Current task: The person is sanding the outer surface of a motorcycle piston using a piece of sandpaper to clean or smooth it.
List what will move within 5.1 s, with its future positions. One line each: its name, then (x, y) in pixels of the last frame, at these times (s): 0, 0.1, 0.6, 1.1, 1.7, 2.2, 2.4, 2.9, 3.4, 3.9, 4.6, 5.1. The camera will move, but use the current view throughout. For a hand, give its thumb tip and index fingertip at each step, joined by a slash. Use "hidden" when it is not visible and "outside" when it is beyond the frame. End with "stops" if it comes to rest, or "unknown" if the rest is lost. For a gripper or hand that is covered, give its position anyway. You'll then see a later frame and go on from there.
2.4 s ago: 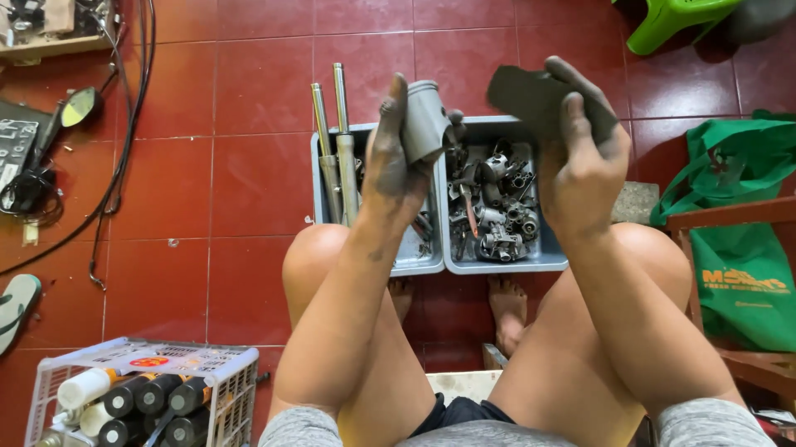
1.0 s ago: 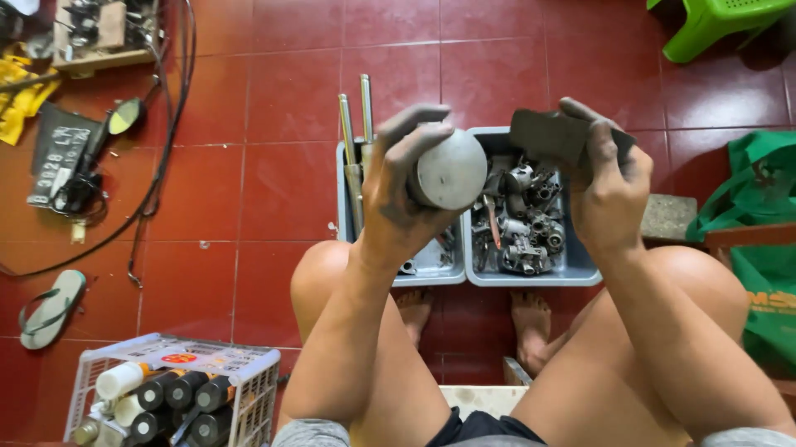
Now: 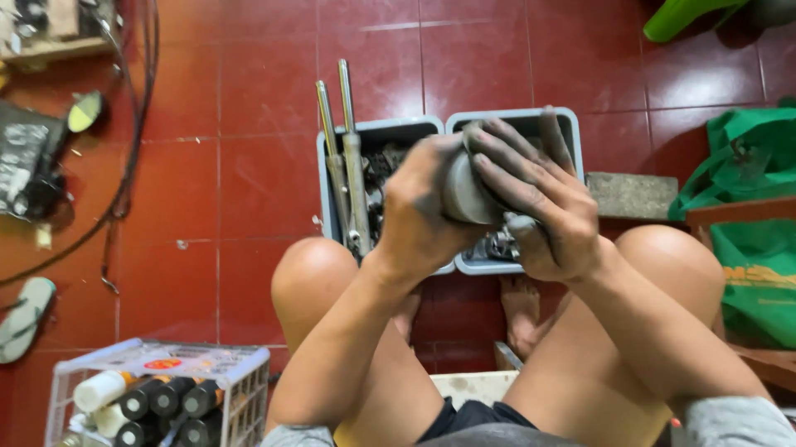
silver metal piston: (465, 189) (448, 173) (423, 137) (450, 141) (462, 144) (452, 111) (452, 115) (467, 120) (475, 115) (464, 120) (435, 121) (434, 109)
dark gray sandpaper piece: (495, 180) (486, 188) (530, 91) (601, 87) (550, 110) (494, 110) (498, 100) (545, 124) (558, 110) (536, 131) (580, 85) (554, 94)
left hand: (497, 205)/(461, 138) (487, 201)/(455, 139) (434, 155)/(428, 98) (395, 111)/(477, 89) (459, 135)/(452, 117) (457, 142)/(434, 83) (474, 155)/(444, 88) (482, 143)/(446, 93) (479, 127)/(458, 99) (474, 128)/(458, 99) (396, 92)/(453, 117) (409, 108)/(441, 97)
right hand: (518, 244)/(479, 173) (508, 272)/(465, 187) (589, 165)/(541, 100) (653, 96)/(610, 67) (602, 166)/(576, 109) (495, 191)/(479, 137) (504, 180)/(493, 127) (494, 138)/(505, 116) (505, 131)/(526, 108) (492, 147)/(518, 90) (571, 100)/(573, 93) (542, 92)/(548, 72)

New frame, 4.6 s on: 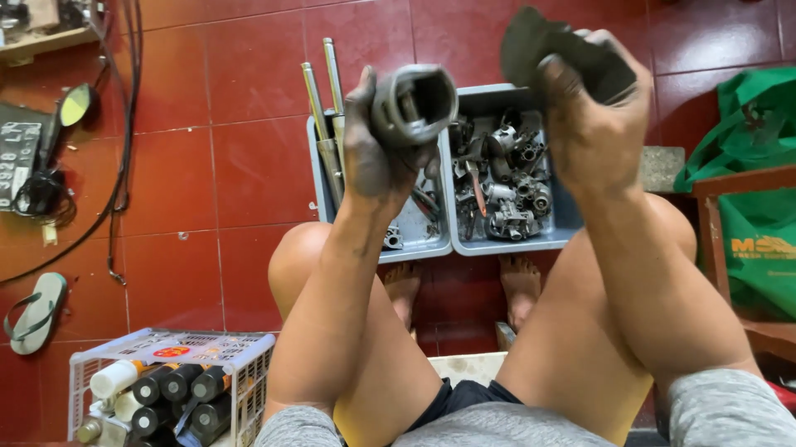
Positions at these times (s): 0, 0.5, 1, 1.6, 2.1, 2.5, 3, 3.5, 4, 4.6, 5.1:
silver metal piston: (413, 104) (414, 91) (415, 115) (430, 125) (433, 123) (428, 125) (399, 134) (409, 135) (440, 133) (403, 107) (402, 107)
dark gray sandpaper piece: (562, 57) (539, 69) (478, 138) (463, 171) (478, 169) (476, 177) (539, 131) (477, 206) (471, 179) (549, 136) (550, 79)
left hand: (369, 76)/(431, 99) (386, 92)/(422, 78) (381, 89)/(421, 120) (393, 96)/(416, 128) (400, 96)/(421, 129) (396, 101)/(424, 135) (352, 107)/(406, 107) (378, 124)/(420, 120) (406, 106)/(440, 120) (357, 85)/(395, 108) (375, 89)/(388, 72)
right hand: (553, 73)/(557, 66) (525, 67)/(530, 44) (483, 138)/(462, 114) (444, 161)/(429, 148) (441, 162)/(446, 151) (444, 169)/(444, 155) (510, 123)/(509, 109) (440, 180)/(448, 163) (461, 172)/(448, 161) (482, 149)/(485, 120) (493, 90)/(502, 74)

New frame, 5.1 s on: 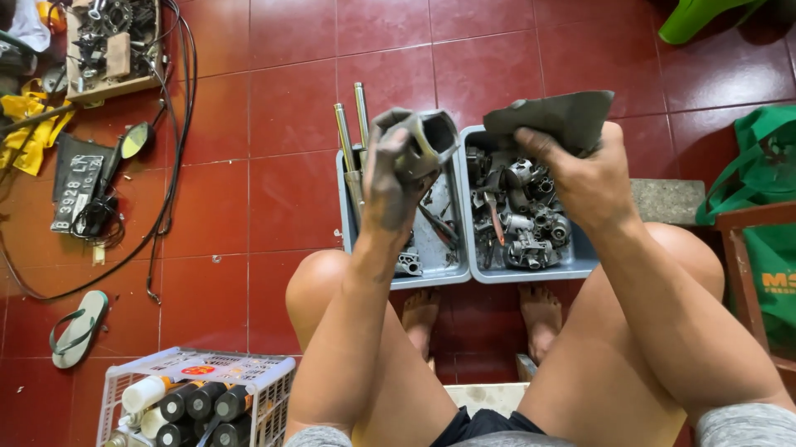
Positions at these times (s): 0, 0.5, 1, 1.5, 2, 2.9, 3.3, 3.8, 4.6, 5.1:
silver metal piston: (423, 143) (440, 148) (455, 156) (430, 159) (508, 135) (520, 119) (449, 142) (407, 168) (404, 168) (436, 167)
dark gray sandpaper piece: (555, 119) (510, 165) (503, 186) (577, 130) (616, 184) (562, 179) (496, 204) (448, 213) (454, 224) (477, 227)
left hand: (400, 128)/(411, 114) (423, 128)/(429, 125) (430, 126)/(444, 126) (404, 122)/(416, 112) (471, 100)/(496, 97) (484, 89)/(510, 89) (411, 112)/(441, 112) (373, 140)/(405, 141) (366, 140)/(405, 148) (389, 136)/(434, 142)
right hand: (504, 129)/(512, 115) (468, 177)/(467, 164) (460, 198)/(467, 212) (512, 138)/(511, 129) (593, 170)/(588, 156) (543, 165)/(539, 147) (473, 194)/(468, 181) (437, 199)/(426, 197) (434, 238)/(421, 219) (465, 245)/(439, 206)

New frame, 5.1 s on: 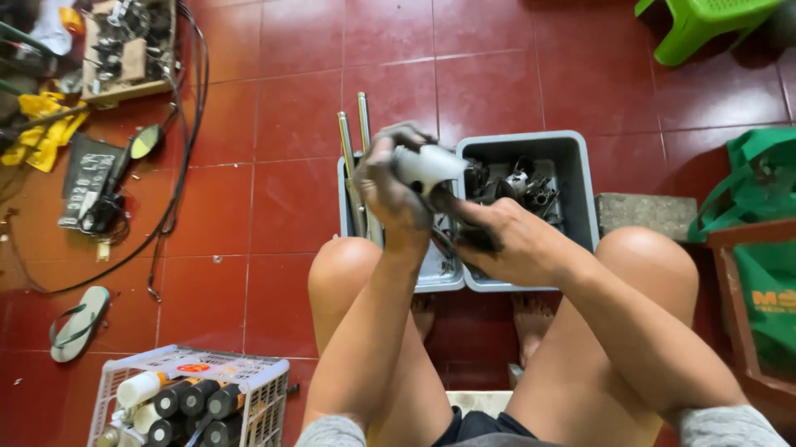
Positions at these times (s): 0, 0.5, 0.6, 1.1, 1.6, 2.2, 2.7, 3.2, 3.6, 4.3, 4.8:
silver metal piston: (429, 171) (443, 169) (421, 165) (400, 203) (397, 146) (433, 202) (403, 205) (380, 212) (403, 210) (395, 165) (430, 182)
dark gray sandpaper piece: (470, 231) (542, 223) (575, 187) (571, 121) (531, 105) (554, 159) (503, 207) (436, 261) (460, 236) (498, 171) (444, 182)
left hand: (386, 141)/(428, 149) (390, 134)/(427, 139) (389, 129)/(425, 129) (365, 170)/(411, 169) (365, 124)/(393, 123) (406, 161)/(433, 157) (376, 180)/(390, 167) (354, 187)/(371, 181) (377, 183)/(393, 181) (367, 148)/(378, 139) (471, 201)/(428, 146)
right hand: (458, 248)/(434, 210) (520, 244)/(493, 230) (543, 210)/(533, 216) (532, 122)/(534, 124) (511, 107)/(518, 90) (543, 154)/(564, 137) (482, 196)/(480, 191) (425, 252)/(393, 229) (445, 250)/(439, 239) (473, 181)/(461, 168) (466, 210)/(440, 183)

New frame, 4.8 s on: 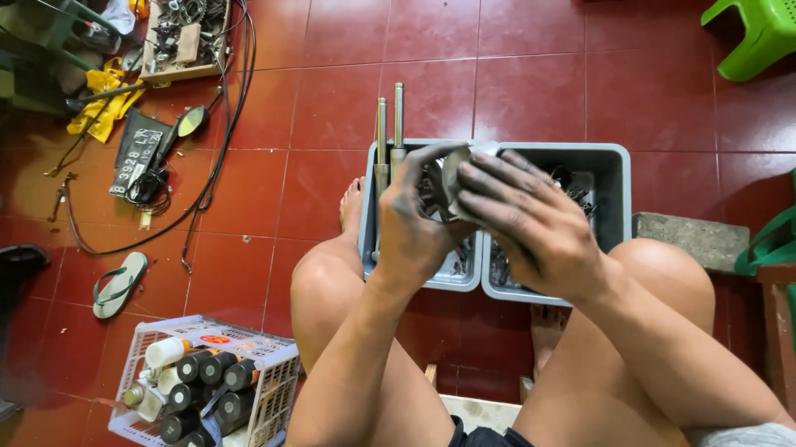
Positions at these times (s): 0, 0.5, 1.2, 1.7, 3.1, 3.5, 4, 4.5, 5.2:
silver metal piston: (455, 186) (357, 170) (432, 196) (437, 192) (433, 204) (450, 218) (435, 188) (446, 211) (427, 210)
dark gray sandpaper piece: (470, 189) (574, 122) (539, 145) (554, 165) (572, 160) (554, 170) (544, 173) (562, 182) (520, 215)
left hand: (496, 210)/(457, 149) (313, 160)/(389, 161) (396, 183)/(434, 159) (471, 234)/(424, 161) (436, 232)/(452, 156) (491, 251)/(461, 171) (463, 218)/(440, 151) (489, 244)/(447, 180) (459, 230)/(438, 177)
right hand: (490, 220)/(465, 190) (590, 124)/(576, 110) (542, 150)/(557, 140) (552, 172)/(559, 144) (575, 151)/(583, 136) (553, 159)/(574, 148) (548, 167)/(565, 156) (541, 163)/(539, 157) (500, 206)/(480, 194)

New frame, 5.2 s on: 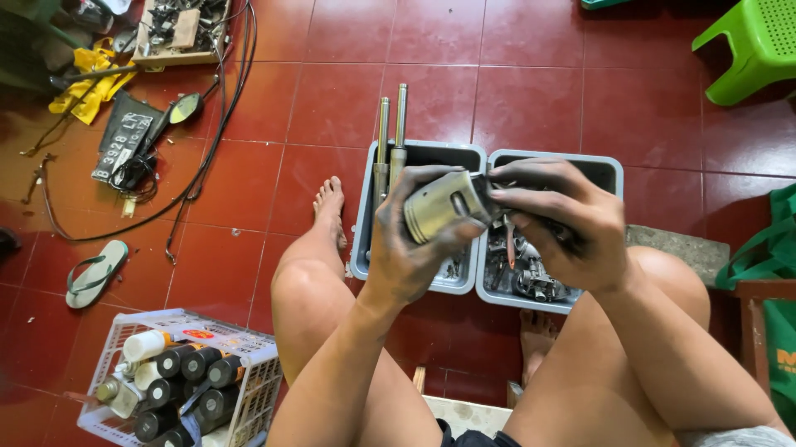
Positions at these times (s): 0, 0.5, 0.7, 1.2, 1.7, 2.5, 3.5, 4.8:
silver metal piston: (445, 207) (436, 201) (457, 209) (463, 222) (468, 227) (435, 195) (449, 208) (419, 201)
dark gray sandpaper piece: (537, 217) (501, 188) (521, 187) (518, 217) (512, 230) (529, 188) (499, 215) (526, 171)
left hand: (479, 229)/(456, 176) (457, 203)/(444, 170) (487, 221)/(464, 167) (496, 236)/(471, 178) (488, 234)/(457, 191) (405, 171)/(424, 162) (444, 191)/(449, 178) (407, 183)/(455, 179)
right hand: (518, 208)/(499, 195) (513, 213)/(484, 182) (505, 198)/(496, 179) (495, 209)/(499, 171) (495, 200)/(485, 203) (517, 166)/(516, 156) (489, 187)/(497, 184) (515, 150)/(559, 119)

